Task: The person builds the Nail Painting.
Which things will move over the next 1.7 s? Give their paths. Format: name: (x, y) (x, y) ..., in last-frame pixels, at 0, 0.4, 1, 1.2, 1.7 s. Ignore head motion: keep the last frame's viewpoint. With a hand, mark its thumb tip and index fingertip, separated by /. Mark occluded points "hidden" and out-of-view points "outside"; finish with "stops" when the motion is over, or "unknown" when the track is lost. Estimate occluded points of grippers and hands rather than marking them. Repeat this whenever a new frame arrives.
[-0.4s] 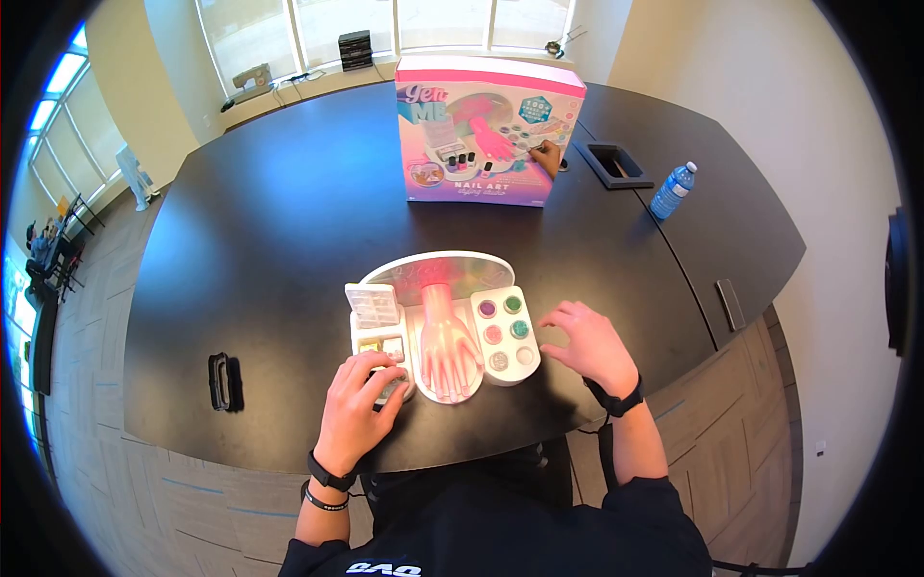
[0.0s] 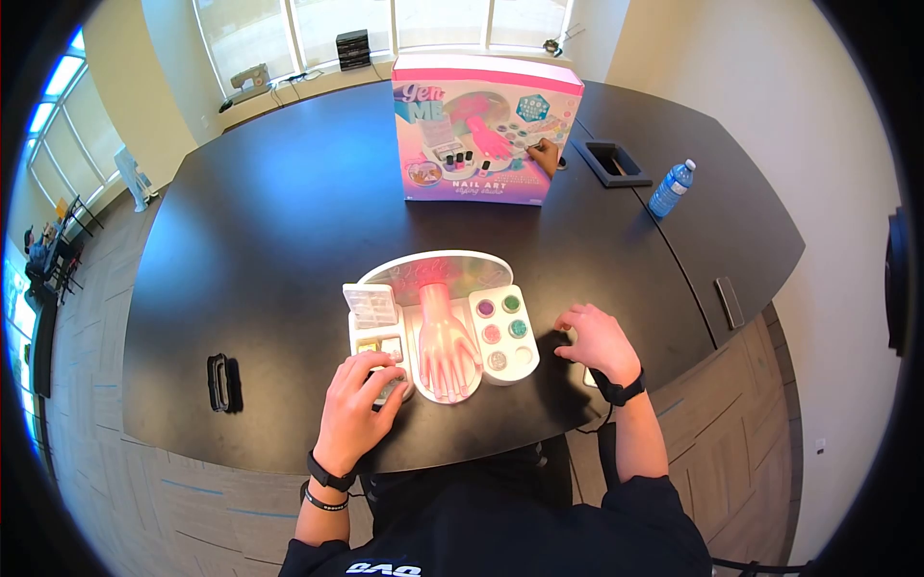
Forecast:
small clear glitter jar: hidden (575, 352) (567, 340) (556, 336) (529, 353)
right hand: (559, 347)/(561, 327) (569, 359)/(570, 338) (560, 347)/(562, 330) (553, 342)/(554, 327) (528, 359)/(527, 344)

